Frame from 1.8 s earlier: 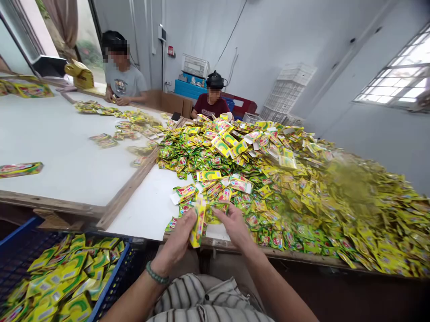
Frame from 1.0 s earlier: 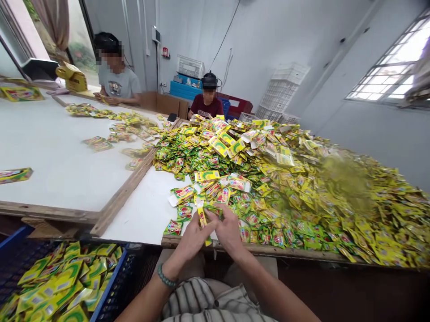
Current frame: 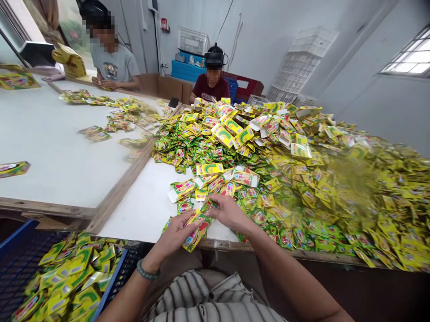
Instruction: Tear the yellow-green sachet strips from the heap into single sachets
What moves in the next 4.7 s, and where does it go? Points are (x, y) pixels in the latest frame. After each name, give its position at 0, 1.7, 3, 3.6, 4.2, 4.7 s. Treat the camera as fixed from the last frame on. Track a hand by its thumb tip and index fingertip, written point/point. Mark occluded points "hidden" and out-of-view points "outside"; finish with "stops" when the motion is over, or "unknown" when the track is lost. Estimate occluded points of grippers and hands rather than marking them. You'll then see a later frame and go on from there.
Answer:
yellow watermelon-print carton: hidden (217, 184) (216, 221) (220, 227) (225, 228) (219, 220)
right hand: (205, 211)/(204, 207) (210, 193)/(204, 191) (235, 201)/(235, 204) (234, 204)/(233, 208) (237, 204)/(237, 209) (258, 194)/(254, 191)

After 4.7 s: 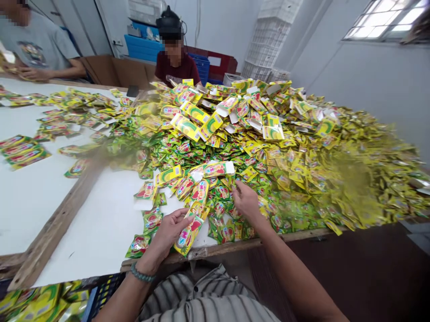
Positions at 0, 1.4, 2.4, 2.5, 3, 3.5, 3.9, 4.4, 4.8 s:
yellow watermelon-print carton: (190, 230) (184, 236) (180, 236) (180, 236) (175, 237) (174, 237) (173, 228) hidden hidden
yellow watermelon-print carton: hidden hidden (212, 176) (212, 176) (212, 176) (212, 176) (212, 176) (212, 175) (202, 212)
small yellow-green sachet: (234, 185) (200, 214) (187, 214) (187, 213) hidden hidden hidden hidden hidden
left hand: (196, 216)/(193, 210) (193, 227)/(193, 213) (187, 221)/(188, 211) (187, 220)/(188, 210) (182, 220)/(182, 211) (182, 219)/(183, 210) (181, 232)/(181, 217) unknown
right hand: (231, 189)/(228, 186) (209, 213)/(217, 214) (193, 215)/(190, 217) (192, 216)/(188, 217) (183, 221)/(182, 214) (179, 228)/(181, 213) (181, 222)/(184, 220) (216, 181)/(218, 166) (204, 220)/(201, 200)

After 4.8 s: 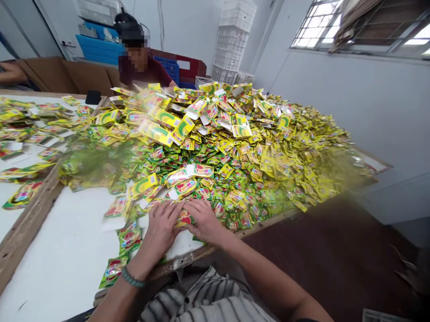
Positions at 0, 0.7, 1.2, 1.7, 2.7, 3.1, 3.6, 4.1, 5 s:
yellow watermelon-print carton: (183, 217) (185, 207) (177, 197) (178, 222) (173, 239) (172, 240) (169, 231) hidden hidden
yellow watermelon-print carton: hidden hidden hidden hidden hidden hidden hidden (158, 227) (175, 229)
small yellow-green sachet: hidden hidden (201, 188) (203, 188) (189, 211) hidden hidden hidden hidden
left hand: (183, 223)/(183, 202) (186, 212)/(184, 199) (178, 201)/(176, 196) (179, 215)/(180, 209) (178, 224)/(179, 220) (179, 224)/(178, 218) (178, 232)/(178, 223) (88, 196)/(85, 190) (180, 217)/(175, 212)
right hand: (187, 224)/(182, 205) (222, 192)/(220, 192) (203, 195)/(201, 190) (200, 192)/(201, 191) (186, 218)/(185, 217) (187, 220)/(185, 222) (175, 226)/(172, 208) (208, 180)/(204, 165) (203, 187)/(206, 184)

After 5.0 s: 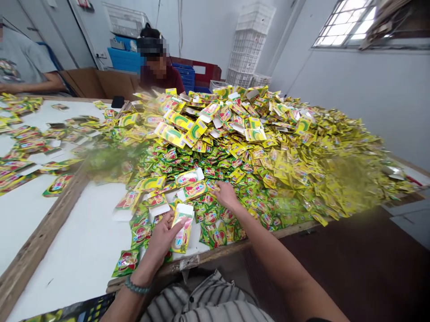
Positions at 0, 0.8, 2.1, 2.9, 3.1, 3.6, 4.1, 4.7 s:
yellow watermelon-print carton: (182, 229) (180, 239) (182, 252) (187, 237) (185, 240) (184, 243) stops
small yellow-green sachet: (214, 190) (210, 214) hidden hidden hidden hidden hidden hidden
small yellow-green sachet: hidden hidden hidden (218, 202) (205, 214) (193, 221) (193, 224) hidden
left hand: (188, 218)/(183, 212) (186, 228)/(183, 219) (190, 236)/(191, 226) (193, 225)/(189, 219) (192, 226)/(189, 218) (193, 231)/(191, 219) (193, 232)/(192, 218) (190, 226)/(191, 219)
right hand: (212, 189)/(215, 187) (209, 216)/(211, 210) unknown

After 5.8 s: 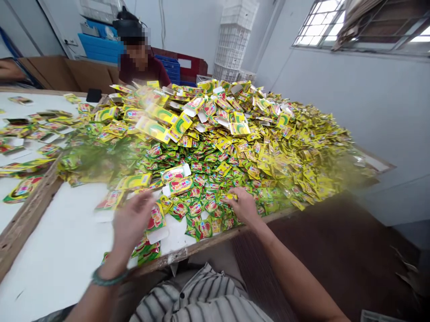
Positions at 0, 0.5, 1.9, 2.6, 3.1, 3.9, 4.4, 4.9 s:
yellow watermelon-print carton: (141, 201) (141, 201) (141, 201) (154, 203) (160, 206) (164, 220) (160, 231) (93, 227)
small yellow-green sachet: (230, 197) (197, 214) (189, 222) (191, 209) (185, 184) (170, 203) hidden hidden
right hand: (226, 198)/(226, 196) (198, 208)/(196, 209) (183, 225)/(185, 227) (185, 209)/(189, 211) (182, 186)/(186, 187) (170, 205)/(169, 197) (162, 217)/(160, 202) (175, 196)/(172, 189)

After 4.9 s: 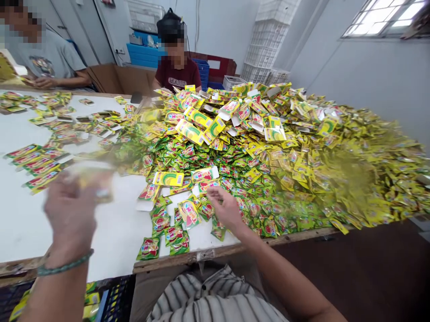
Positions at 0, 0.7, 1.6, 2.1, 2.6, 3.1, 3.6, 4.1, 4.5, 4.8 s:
yellow watermelon-print carton: (135, 214) (47, 190) (47, 190) (47, 190) (47, 190) (47, 190) hidden hidden hidden hidden
yellow watermelon-print carton: (189, 214) (187, 217) (169, 211) (166, 203) (183, 208) (179, 211) (181, 214) (62, 191) hidden hidden
small yellow-green sachet: hidden (204, 215) (182, 192) (194, 200) (193, 192) hidden hidden hidden hidden hidden
right hand: (208, 199)/(205, 192) (206, 216)/(204, 211) (185, 193)/(185, 192) (193, 196)/(196, 198) (194, 191)/(195, 195) (191, 198)/(189, 193) (198, 190)/(194, 181) (245, 175)/(246, 161) (213, 168)/(209, 164) (258, 207)/(258, 200)

